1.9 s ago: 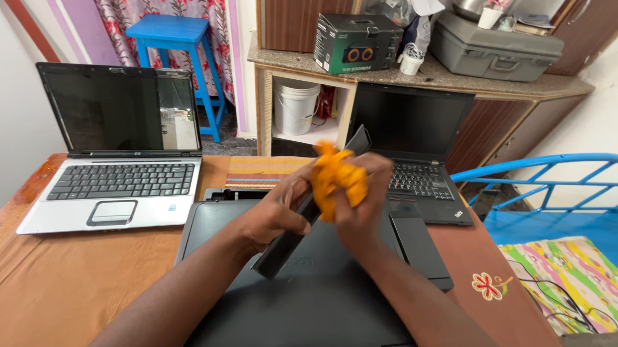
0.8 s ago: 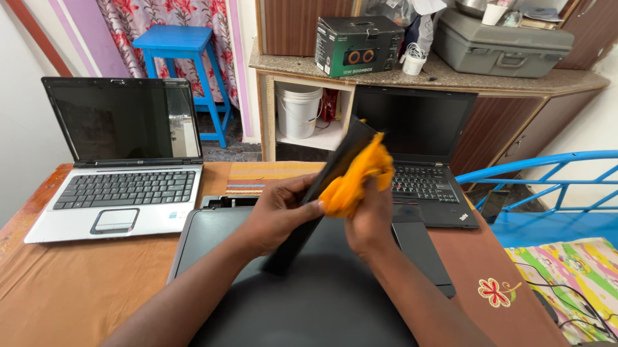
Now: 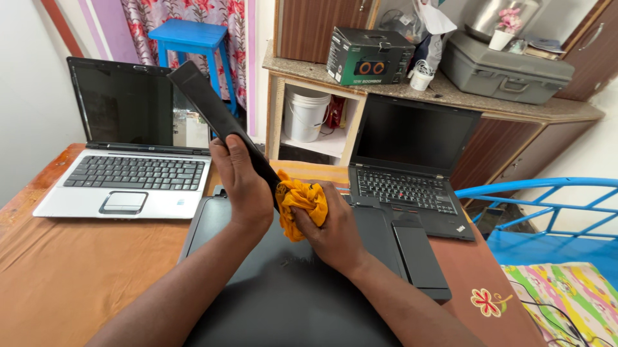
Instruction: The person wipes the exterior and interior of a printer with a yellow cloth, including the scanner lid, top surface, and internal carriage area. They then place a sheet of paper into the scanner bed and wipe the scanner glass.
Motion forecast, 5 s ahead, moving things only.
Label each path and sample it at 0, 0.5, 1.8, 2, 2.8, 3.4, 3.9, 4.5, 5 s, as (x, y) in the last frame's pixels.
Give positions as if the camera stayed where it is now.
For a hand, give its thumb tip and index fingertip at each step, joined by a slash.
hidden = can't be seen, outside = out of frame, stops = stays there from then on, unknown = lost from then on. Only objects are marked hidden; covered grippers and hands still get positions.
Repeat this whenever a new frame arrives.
yellow cloth: (300, 203) (302, 208) (302, 215) (304, 215) (322, 225) (346, 195) (352, 189) (383, 177) (403, 176)
long black plastic printer flap: (239, 143) (228, 146) (249, 133) (251, 133) (296, 143) (331, 176) (328, 189) (327, 205) (328, 209)
left hand: (229, 139)/(241, 144) (213, 136)/(227, 143) (253, 136)/(241, 119) (255, 137)/(247, 122) (292, 153)/(280, 127) (325, 182)/(325, 154) (327, 186)/(332, 160) (329, 200)/(335, 176) (332, 205)/(338, 184)
right hand: (293, 209)/(307, 191) (295, 210)/(308, 195) (296, 211)/(306, 189) (296, 211)/(306, 190) (308, 213)/(319, 201) (347, 181)/(353, 176) (355, 173)/(361, 171) (386, 169)/(401, 165) (410, 169)/(418, 167)

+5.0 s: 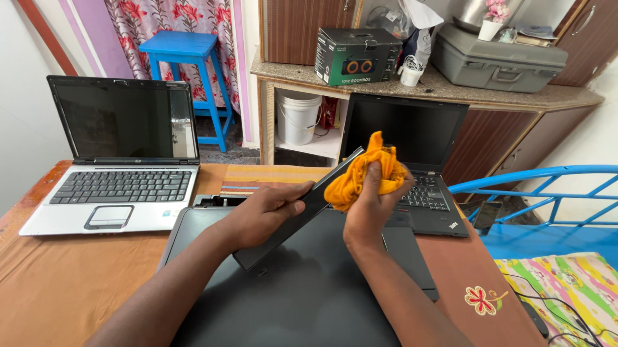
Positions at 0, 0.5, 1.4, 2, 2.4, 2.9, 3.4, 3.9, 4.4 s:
yellow cloth: (365, 173) (296, 220) (448, 295) (458, 294) stops
long black plastic printer flap: (300, 210) (295, 162) (251, 160) (245, 156) (274, 164) (252, 241) (278, 150) (272, 171) (270, 177)
left hand: (303, 206)/(311, 184) (277, 171)/(282, 153) (234, 145)/(275, 148) (265, 163)/(261, 157) (227, 137)/(224, 133) (280, 174)/(278, 153) (200, 138)/(221, 129) (216, 142)/(214, 138) (213, 156)/(213, 150)
right hand: (379, 165)/(389, 162) (289, 198)/(299, 181) (439, 277)/(444, 258) (302, 196)/(299, 178) (333, 185)/(325, 174) (289, 193)/(278, 170) (326, 180)/(317, 170) (326, 190)/(322, 179) (326, 189)/(322, 179)

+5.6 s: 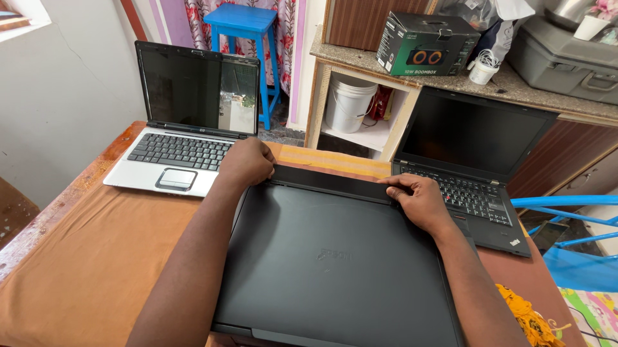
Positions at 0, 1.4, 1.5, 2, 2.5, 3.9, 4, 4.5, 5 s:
yellow cloth: (524, 319) (524, 319) (524, 319) (524, 319) (532, 308) (404, 209) (382, 230) (246, 227) (218, 184)
left hand: (266, 171)/(271, 167) (265, 174)/(269, 171) (273, 177)/(283, 173) (301, 183)/(308, 174) (348, 241)/(353, 213) (337, 295)/(339, 266) (339, 291)/(340, 264) (333, 301)/(333, 282) (334, 288)/(334, 282)
right hand: (387, 190)/(380, 182) (384, 196)/(378, 192) (385, 195)/(380, 193) (524, 252)/(516, 237) (526, 304)/(542, 291) (415, 221)/(407, 212) (401, 248)/(391, 244) (268, 245)/(249, 227) (238, 182)/(229, 178)

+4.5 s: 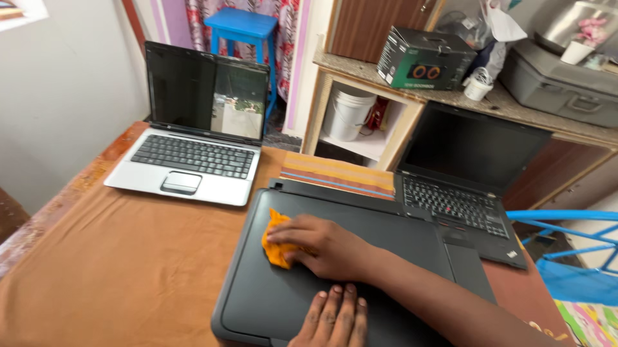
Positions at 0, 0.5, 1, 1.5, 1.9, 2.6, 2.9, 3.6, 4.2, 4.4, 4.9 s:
yellow cloth: (278, 240) (243, 193) (228, 241) (230, 318) outside (294, 337) outside (461, 234) (476, 280) (475, 248) (508, 319)
left hand: (357, 316)/(355, 296) (356, 303)/(355, 296) (355, 313)/(354, 294) outside (245, 300)/(250, 271) (239, 294)/(246, 257) (233, 294)/(241, 261) (246, 280)/(246, 249) (257, 285)/(239, 253) (257, 286)/(239, 255) (258, 283)/(247, 255)
right hand: (293, 258)/(274, 239) (256, 192)/(247, 187) (241, 247)/(228, 229) (247, 343)/(224, 313) outside outside/(304, 329) outside (446, 241)/(444, 220) (467, 294)/(453, 275) (457, 251)/(458, 229) (490, 327)/(479, 313)

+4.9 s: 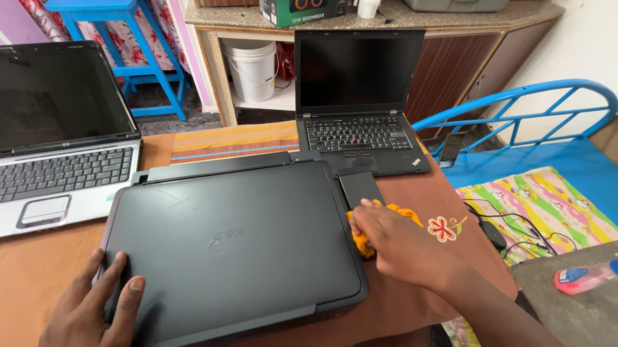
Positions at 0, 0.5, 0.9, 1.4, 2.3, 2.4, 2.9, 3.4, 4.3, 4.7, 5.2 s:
yellow cloth: (375, 227) (435, 239) (425, 275) (404, 301) (326, 218) (325, 220) (282, 212) (238, 204) (104, 312) (166, 240) (112, 259)
black printer scanner unit with lid: (227, 236) (227, 236) (227, 236) (227, 236) (217, 188) (220, 191) (237, 193) (253, 155) (271, 166) stops
left hand: (139, 283)/(119, 260) (243, 342)/(233, 288) (245, 343)/(247, 290) (239, 331)/(253, 308) (196, 236)/(183, 208) (175, 241)/(157, 216) (70, 267)/(16, 230) (68, 218)/(54, 184) (73, 239)/(49, 189) (76, 238)/(48, 191) (69, 239)/(48, 189)
right hand: (376, 238)/(360, 229) (451, 236)/(455, 206) (443, 275)/(453, 250) (428, 304)/(437, 296) (337, 222)/(338, 210) (336, 227)/(335, 209) (338, 197)/(339, 182) (262, 218)/(249, 187) (139, 313)/(103, 315) (158, 206)/(145, 195) (124, 266)/(111, 246)

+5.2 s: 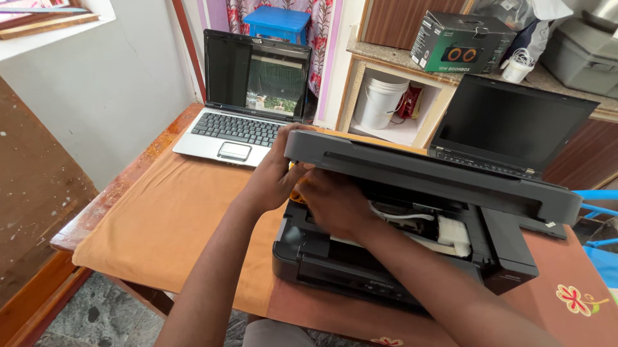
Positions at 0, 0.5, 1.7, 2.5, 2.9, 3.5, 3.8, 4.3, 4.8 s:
yellow cloth: (297, 193) (347, 187) (292, 220) (308, 251) (408, 278) (391, 248) (322, 208) (320, 212) (319, 202)
black printer scanner unit with lid: (430, 171) (427, 168) (418, 175) (406, 173) (409, 171) (407, 173) (413, 174) (420, 175) (418, 174)
left hand: (315, 160)/(307, 127) (317, 159)/(306, 126) (311, 164)/(301, 127) (310, 160)/(308, 141) (311, 161)/(307, 136) (308, 157)/(301, 131) stops
right hand: (304, 201)/(300, 184) (357, 200)/(350, 192) (298, 247)/(277, 236) (309, 270)/(311, 239) (413, 300)/(406, 268) (418, 271)/(408, 246) (335, 225)/(324, 220) (338, 227)/(334, 228) (337, 216)/(325, 206)

